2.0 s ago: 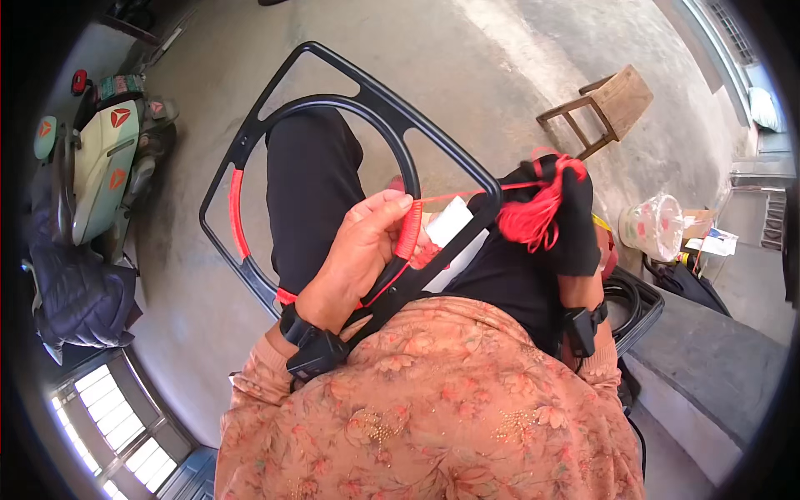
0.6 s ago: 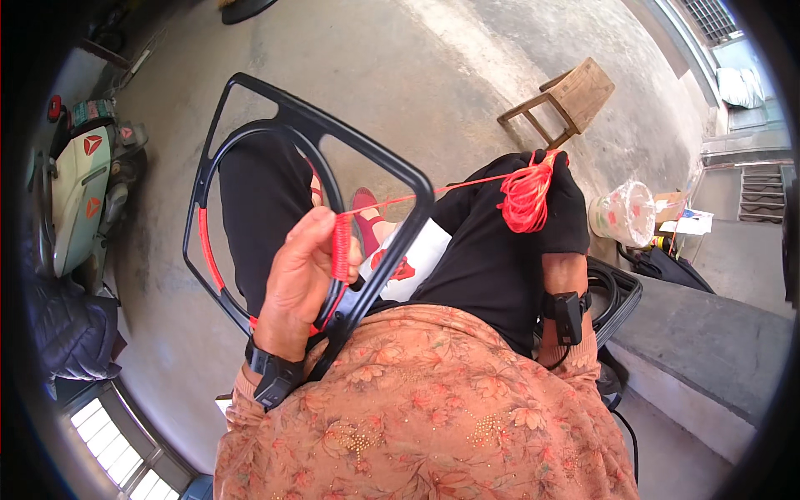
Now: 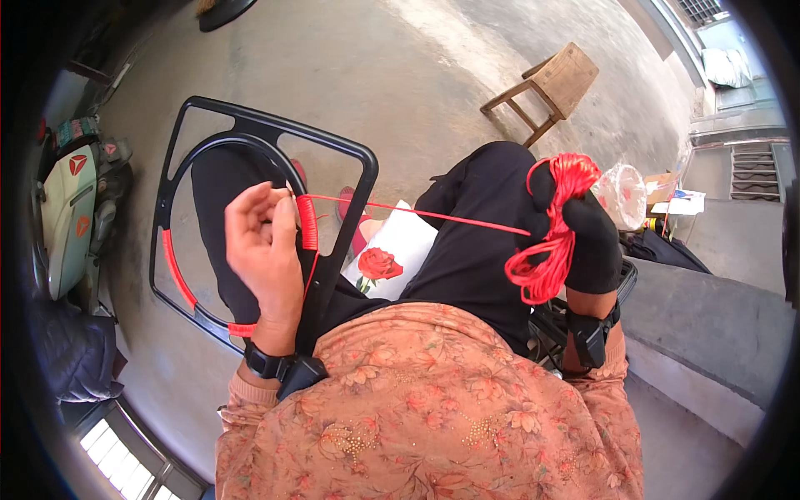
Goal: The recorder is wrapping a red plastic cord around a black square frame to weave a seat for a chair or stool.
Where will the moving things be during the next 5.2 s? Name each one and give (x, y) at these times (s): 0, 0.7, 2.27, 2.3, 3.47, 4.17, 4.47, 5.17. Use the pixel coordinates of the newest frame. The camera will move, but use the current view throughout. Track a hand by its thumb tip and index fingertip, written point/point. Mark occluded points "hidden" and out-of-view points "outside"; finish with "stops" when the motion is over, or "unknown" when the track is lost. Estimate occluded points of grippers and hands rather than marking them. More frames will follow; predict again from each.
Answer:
black square frame with inner ring: (260, 230) (260, 230) (260, 230) (260, 230) (260, 220) (302, 210) (290, 219) (264, 232)
red plastic cord bundle: (555, 227) (456, 217) (572, 183) (566, 184) (474, 200) (415, 241) (410, 235) (593, 211)
left hand: (287, 202)/(276, 187) (356, 229)/(376, 242) (371, 234)/(381, 232) (372, 235)/(382, 232) (327, 208)/(342, 212) (390, 247)/(399, 254) (379, 245)/(386, 252) (322, 218)/(336, 222)
right hand: (569, 215)/(537, 176) (453, 225)/(448, 185) (594, 157)/(580, 139) (584, 160)/(569, 141) (464, 176)/(471, 159) (401, 216)/(383, 198) (395, 225)/(373, 203) (565, 173)/(562, 158)

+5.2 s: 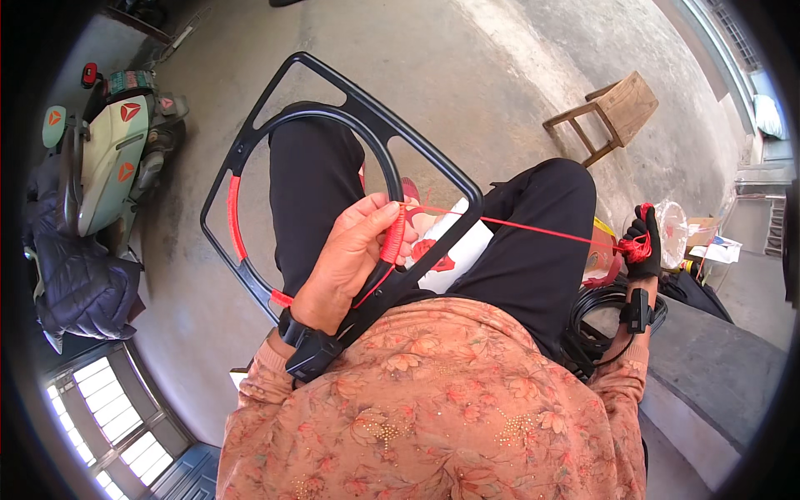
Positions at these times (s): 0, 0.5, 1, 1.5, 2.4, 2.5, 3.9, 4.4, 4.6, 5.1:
black square frame with inner ring: (331, 203) (366, 195) (372, 192) (368, 194) (341, 197) (335, 199) (361, 193) (349, 194) (346, 194) (369, 191)
red plastic cord bundle: (638, 240) (505, 148) (451, 223) (447, 219) (618, 218) (638, 232) (507, 249) (628, 252) (610, 217) (422, 205)
left hand: (391, 200)/(403, 206) (438, 232)/(444, 240) (454, 238)/(458, 225) (453, 237)/(455, 233) (410, 211)/(417, 218) (404, 208)/(411, 215) (435, 224)/(444, 233) (418, 206)/(427, 212) (414, 206)/(420, 211) (445, 237)/(455, 240)
right hand: (617, 199)/(616, 183) (515, 140)/(523, 133) (483, 232)/(487, 186) (462, 200)/(456, 182) (632, 194)/(615, 178) (645, 200)/(631, 188) (481, 232)/(470, 215) (631, 214)/(620, 209) (624, 190)/(612, 182) (471, 158)/(466, 143)

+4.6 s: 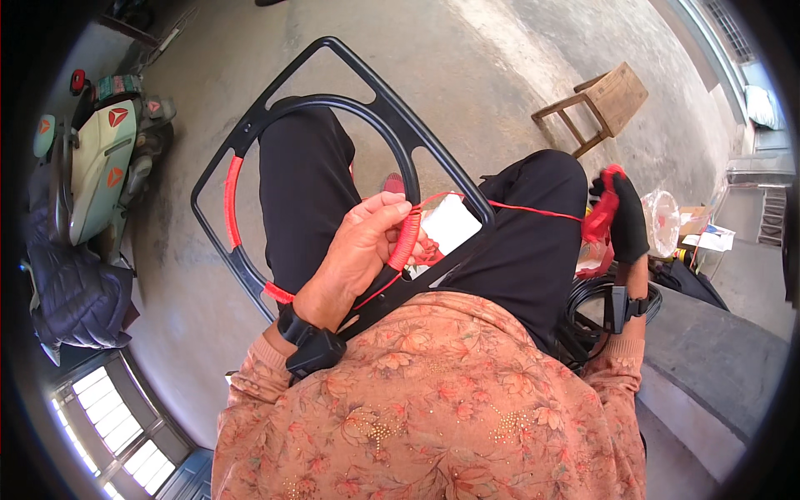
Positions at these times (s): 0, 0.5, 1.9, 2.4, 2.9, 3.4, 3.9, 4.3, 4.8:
black square frame with inner ring: (335, 190) (358, 187) (349, 193) (334, 192) (336, 188) (350, 189) (343, 195) (344, 192) (338, 190)
red plastic cord bundle: (602, 210) (412, 201) (538, 227) (623, 200) (577, 181) (459, 221) (451, 238) (549, 209) (599, 205)
left hand: (404, 201)/(410, 207) (436, 233)/(446, 235) (427, 227)/(436, 233) (417, 217)/(421, 220) (412, 211)/(415, 210) (427, 231)/(438, 235) (418, 223)/(421, 231) (417, 218)/(421, 224) (411, 206)/(418, 211)
right hand: (616, 183)/(604, 175) (461, 152)/(455, 137) (544, 216)/(530, 201) (650, 181)/(630, 167) (576, 153)/(581, 142) (462, 229)/(445, 197) (457, 216)/(446, 198) (573, 198)/(556, 177) (615, 177)/(603, 163)

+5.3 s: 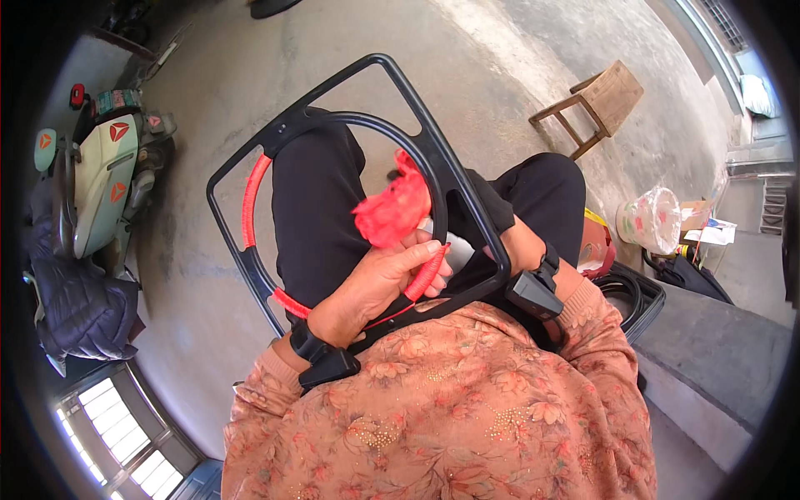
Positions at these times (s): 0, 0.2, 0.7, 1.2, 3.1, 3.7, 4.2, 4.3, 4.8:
black square frame with inner ring: (356, 204) (352, 203) (349, 203) (349, 207) (367, 205) (351, 207) (344, 204) (338, 208) (368, 205)
red plastic cord bundle: (395, 205) (420, 225) (457, 242) (443, 249) (410, 232) (465, 237) (560, 241) (572, 206) (408, 186)
left hand: (433, 243)/(443, 246) (434, 243)/(444, 236) (429, 235)/(432, 234) (419, 231)/(424, 239) (443, 250)/(452, 253) (426, 235)/(437, 238) (408, 218)/(414, 223) (404, 218)/(409, 223) (440, 249)/(449, 256)
right hand: (437, 154)/(420, 153) (440, 173)/(414, 171) (464, 225)/(454, 212) (468, 226)/(443, 213) (451, 204)/(422, 174) (467, 249)/(457, 232) (553, 240)/(549, 224) (569, 211)/(569, 192) (451, 164)/(444, 150)

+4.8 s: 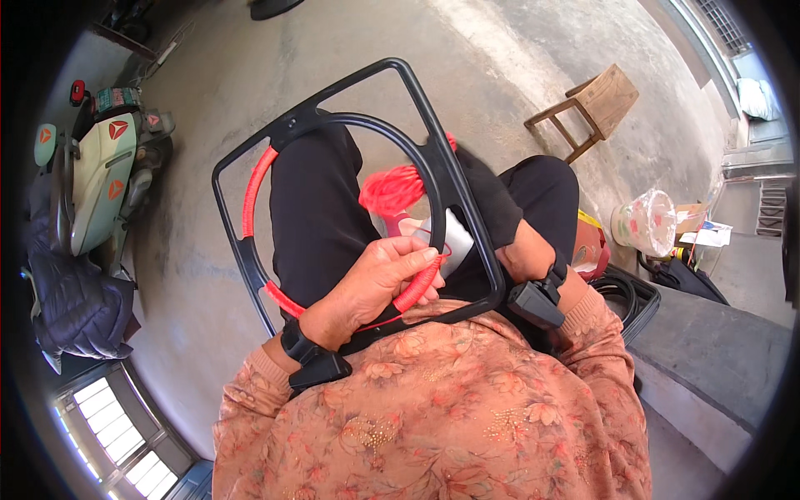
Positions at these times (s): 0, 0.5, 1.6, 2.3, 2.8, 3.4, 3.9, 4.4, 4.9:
black square frame with inner ring: (358, 206) (355, 205) (335, 207) (360, 203) (347, 204) (326, 208) (350, 204) (354, 205) (342, 209)
red plastic cord bundle: (398, 187) (446, 235) (613, 197) (410, 220) (448, 246) (610, 217) (535, 144) (445, 228) (439, 228)
left hand: (428, 250)/(437, 257) (431, 251)/(441, 249) (407, 224)/(413, 229) (429, 251)/(438, 247) (427, 238)/(432, 240) (399, 219)/(408, 225) (423, 236)/(429, 242) (431, 240)/(440, 231) (415, 235)/(420, 236)
right hand: (440, 166)/(433, 152) (450, 184)/(413, 179) (603, 166)/(581, 159) (449, 172)/(419, 162) (452, 243)/(442, 227) (614, 199)/(611, 196) (531, 150)/(537, 135) (458, 168)/(409, 179) (447, 234)/(438, 215)

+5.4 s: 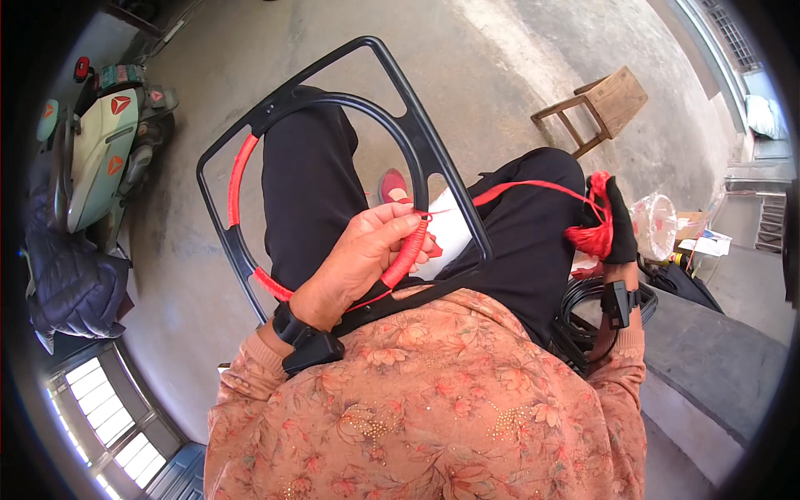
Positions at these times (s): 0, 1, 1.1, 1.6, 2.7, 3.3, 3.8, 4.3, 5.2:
black square frame with inner ring: (341, 187) (366, 185) (359, 187) (352, 187) (340, 185) (326, 191) (337, 185) (360, 185) (344, 185)
red plastic cord bundle: (594, 222) (462, 239) (473, 241) (462, 250) (488, 281) (582, 213) (562, 172) (431, 205) (560, 198)
left hand: (415, 215)/(425, 221) (429, 223)/(442, 223) (430, 223)/(441, 222) (426, 218)/(433, 226) (415, 206)/(423, 217) (400, 198)/(404, 207) (410, 204)/(416, 210) (436, 227)/(445, 220) (415, 205)/(420, 213)
right hand: (613, 186)/(594, 177) (465, 207)/(460, 172) (461, 213)/(455, 177) (475, 223)/(451, 216) (497, 261)/(473, 227) (602, 183)/(585, 176) (558, 165)/(570, 143) (496, 167)/(456, 156) (574, 197)/(571, 179)

